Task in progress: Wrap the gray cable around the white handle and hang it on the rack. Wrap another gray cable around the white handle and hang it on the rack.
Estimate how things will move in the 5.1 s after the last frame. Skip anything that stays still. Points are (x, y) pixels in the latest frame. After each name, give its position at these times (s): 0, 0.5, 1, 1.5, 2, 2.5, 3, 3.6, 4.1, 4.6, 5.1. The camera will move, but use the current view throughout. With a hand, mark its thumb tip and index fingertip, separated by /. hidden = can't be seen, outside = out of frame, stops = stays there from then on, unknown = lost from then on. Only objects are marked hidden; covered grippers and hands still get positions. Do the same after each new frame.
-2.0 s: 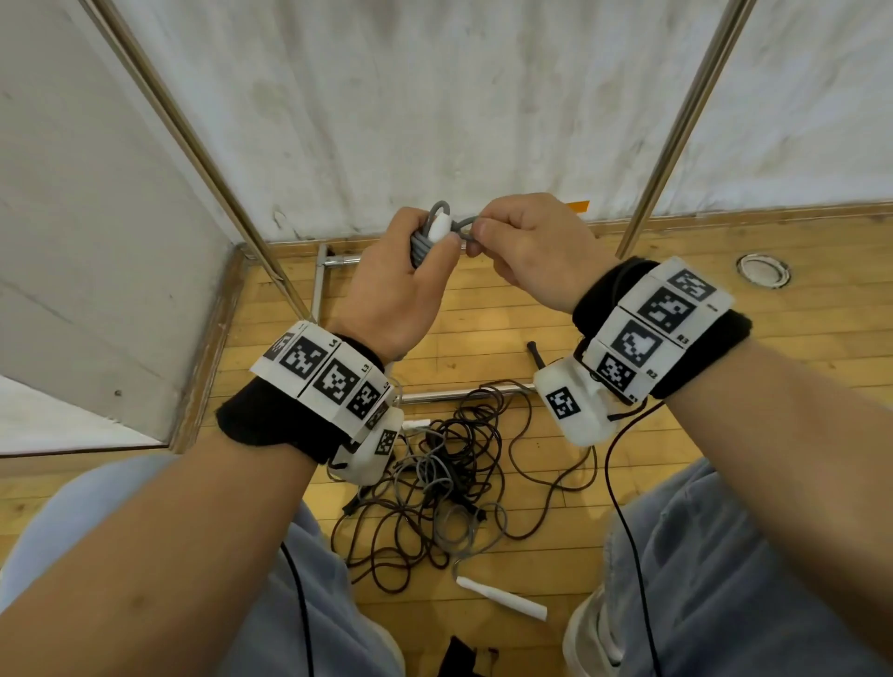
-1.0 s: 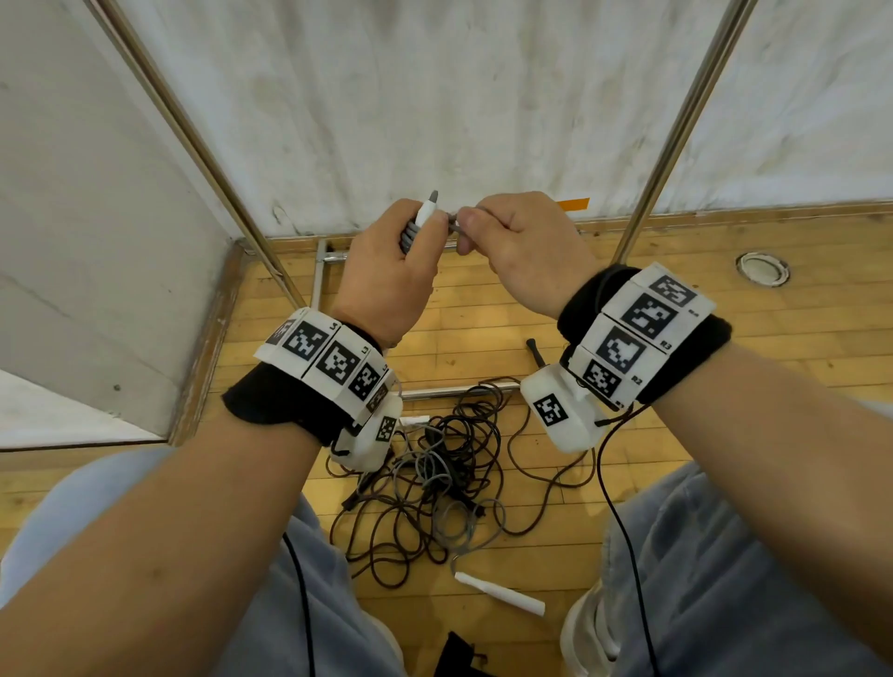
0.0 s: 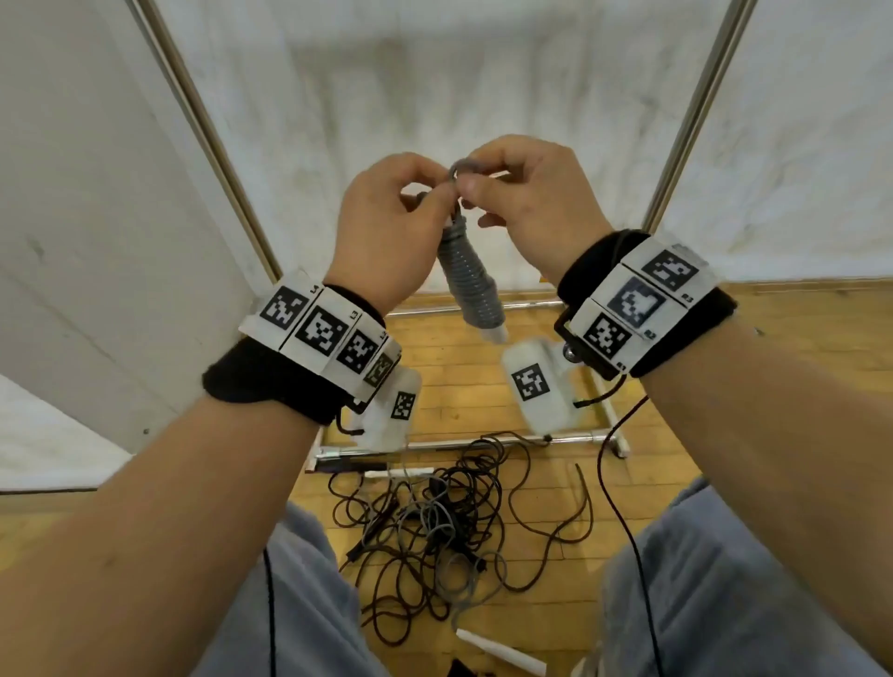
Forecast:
gray jump rope with white handles: (467, 272) outside outside outside outside hidden hidden hidden hidden hidden hidden
gray jump rope with white handles: (440, 551) (440, 551) (440, 551) (440, 551) (440, 551) (440, 551) (440, 551) (426, 424) (410, 358) (432, 354) (472, 330)
left hand: (457, 179)/(462, 185) outside outside outside outside (361, 240)/(368, 239) (445, 455)/(452, 452) (447, 391)/(447, 396) (447, 268)/(444, 283) (454, 343)/(460, 333) (476, 301)/(474, 313)
right hand: (458, 180)/(456, 176) outside outside outside outside (399, 206)/(396, 216) (463, 453)/(468, 463) (429, 429)/(429, 426) (446, 303)/(450, 331) (518, 159)/(500, 197) (518, 189)/(501, 217)

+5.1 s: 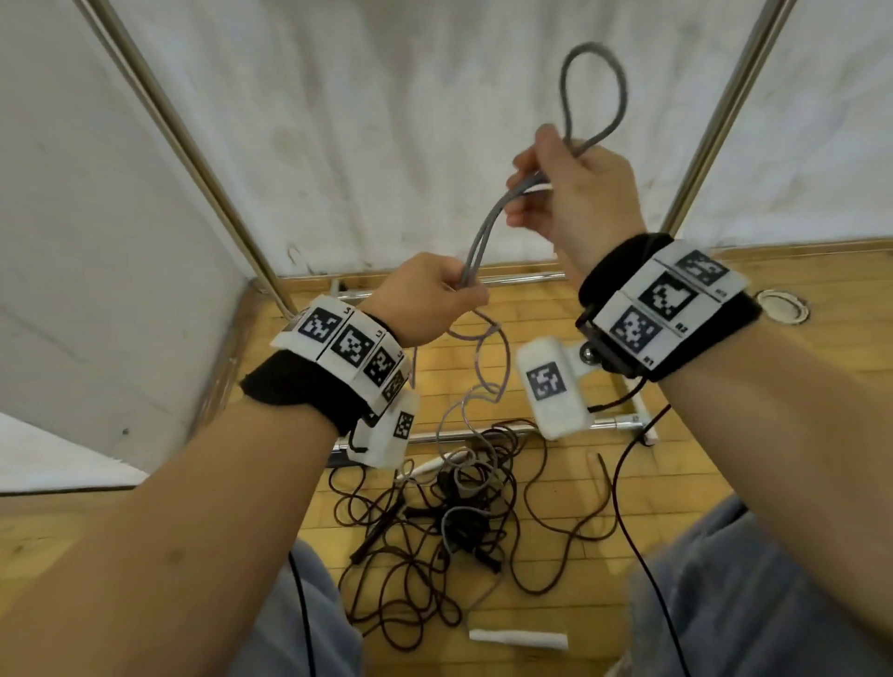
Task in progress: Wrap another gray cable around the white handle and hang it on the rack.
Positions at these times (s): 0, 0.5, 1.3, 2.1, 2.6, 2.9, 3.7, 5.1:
gray jump rope with white handles: (486, 356) (453, 392) (444, 367) (472, 363) (439, 372) (431, 383) (437, 385) (464, 391)
left hand: (486, 282)/(483, 297) (433, 218)/(437, 244) (421, 187)/(426, 211) (495, 312)/(502, 330) (435, 306)/(443, 321) (413, 256)/(426, 262) (487, 286)/(494, 294) (482, 337)/(500, 324)
right hand: (539, 130)/(516, 170) (440, 334)/(442, 342) (448, 331)/(454, 364) (516, 205)/(512, 239) (587, 197)/(561, 234) (518, 239)/(517, 228) (502, 223)/(504, 238) (496, 246)/(474, 250)

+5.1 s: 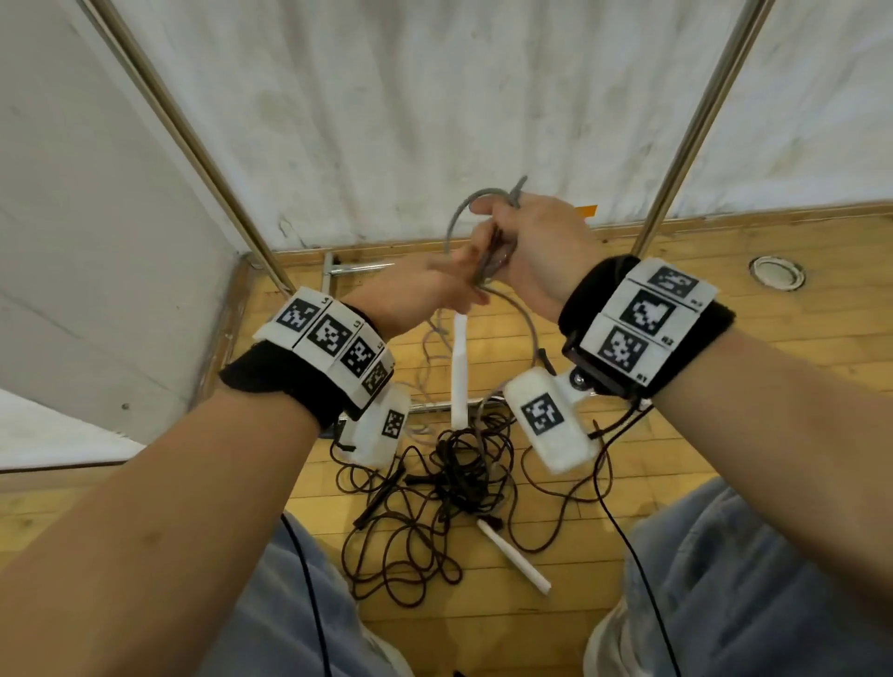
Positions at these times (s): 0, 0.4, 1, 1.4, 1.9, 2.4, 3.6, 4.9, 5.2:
gray jump rope with white handles: (462, 342) (487, 334) (440, 305) (456, 332) (456, 312) (435, 319) (469, 318) (467, 193) (457, 170)
left hand: (479, 300)/(497, 287) (504, 280)/(500, 287) (388, 170)/(402, 186) (495, 274)/(485, 302) (462, 235)/(458, 267) (425, 194)/(440, 231) (439, 295)/(465, 299) (453, 213)/(440, 233) (460, 220)/(450, 220)
right hand: (492, 205)/(470, 209) (528, 156)/(499, 162) (449, 335)/(451, 352) (502, 178)/(489, 203) (505, 250)/(496, 249) (433, 316)/(451, 326) (461, 250)/(457, 251) (526, 123)/(520, 186) (504, 181)/(482, 209)

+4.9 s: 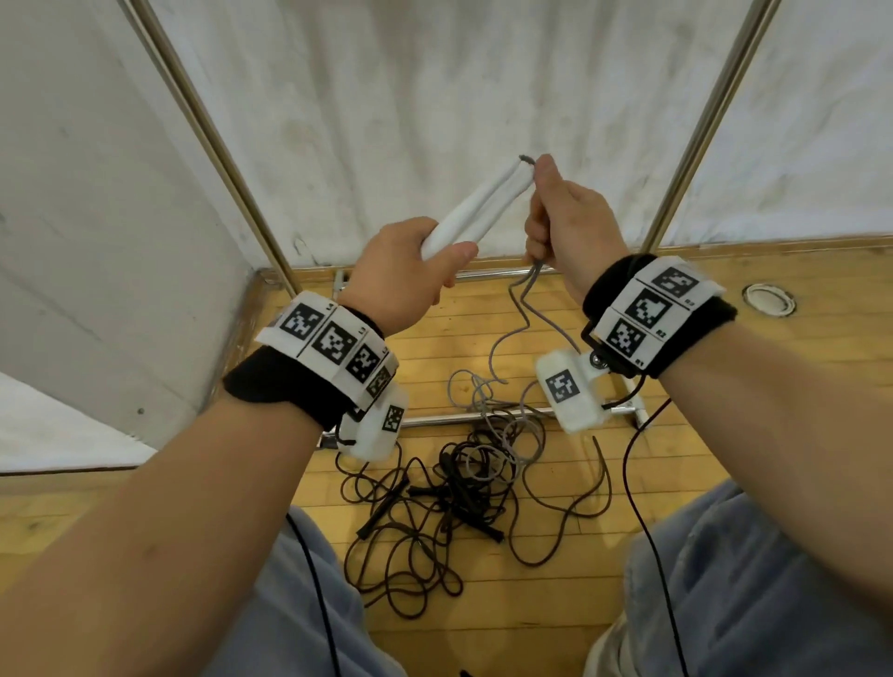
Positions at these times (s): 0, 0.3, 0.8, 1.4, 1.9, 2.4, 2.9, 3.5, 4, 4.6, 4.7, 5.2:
gray jump rope with white handles: (481, 216) (472, 196) (424, 190) (332, 167) (458, 264) (486, 300) (465, 229) (463, 264) (449, 272) (486, 302) (494, 307) (478, 234)
left hand: (468, 233)/(456, 250) (474, 240)/(465, 240) (439, 202)/(438, 221) (359, 180)/(363, 192) (467, 280)/(423, 316) (442, 327)/(460, 316) (457, 270)/(450, 248) (440, 301)/(428, 270) (415, 299)/(405, 284) (454, 319)/(447, 313) (461, 324)/(459, 311) (467, 264)/(456, 234)
right hand: (535, 158)/(528, 211) (514, 206)/(493, 231) (464, 247)/(465, 296) (435, 322)/(453, 347) (497, 223)/(502, 258) (503, 225)/(537, 251) (482, 242)/(509, 285) (431, 300)/(453, 331) (455, 271)/(479, 304) (486, 250)/(516, 270) (492, 245)/(519, 274) (473, 261)/(478, 297)

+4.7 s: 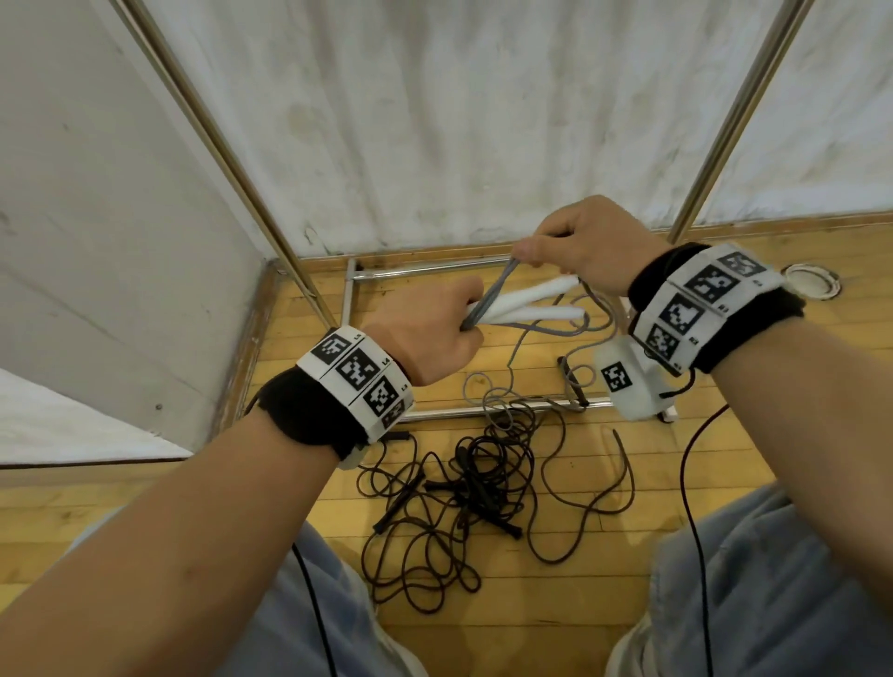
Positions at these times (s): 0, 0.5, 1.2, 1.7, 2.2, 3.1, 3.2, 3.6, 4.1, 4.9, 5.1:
gray jump rope with white handles: (509, 306) (491, 227) (462, 203) (451, 219) (459, 279) (507, 264) (500, 245) (427, 198) (461, 216) (458, 310) (488, 315)
left hand: (474, 324)/(471, 310) (479, 260)/(467, 228) (447, 237)/(422, 214) (440, 248)/(415, 222) (441, 289)/(423, 279) (478, 300)/(468, 273) (478, 284)/(464, 260) (425, 225)/(408, 217) (464, 252)/(443, 246) (463, 325)/(445, 301) (475, 327)/(454, 324)
right hand: (507, 239)/(536, 270) (486, 256)/(492, 296) (478, 263)/(494, 296) (462, 234)/(469, 275) (452, 297)/(483, 325) (529, 266)/(524, 272) (490, 258)/(507, 295) (445, 281)/(463, 328) (437, 292)/(432, 290) (469, 278)/(479, 307) (496, 250)/(525, 280)

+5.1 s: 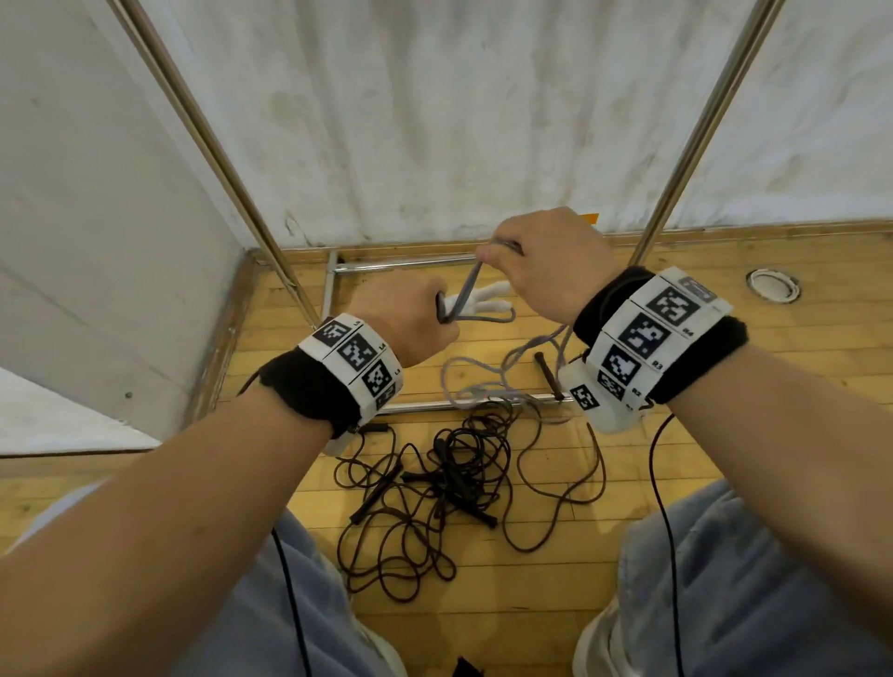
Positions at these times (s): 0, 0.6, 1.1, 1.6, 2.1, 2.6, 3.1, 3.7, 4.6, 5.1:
gray jump rope with white handles: (467, 303) (475, 242) (444, 204) (408, 172) (430, 281) (491, 310) (464, 229) (422, 248) (478, 291) (449, 202)
left hand: (454, 316)/(434, 312) (466, 263)/(452, 246) (443, 222)/(427, 214) (412, 190)/(394, 182) (411, 290)/(412, 275) (481, 319)/(474, 308) (464, 237)/(446, 228) (414, 259)/(402, 238) (481, 305)/(472, 289) (452, 214)/(439, 218)
right hand: (476, 238)/(503, 268) (480, 258)/(490, 270) (427, 290)/(441, 296) (446, 279)/(439, 291) (444, 274)/(463, 303) (480, 235)/(529, 261) (461, 239)/(482, 298) (453, 298)/(472, 322) (474, 237)/(490, 271) (462, 234)/(459, 263)

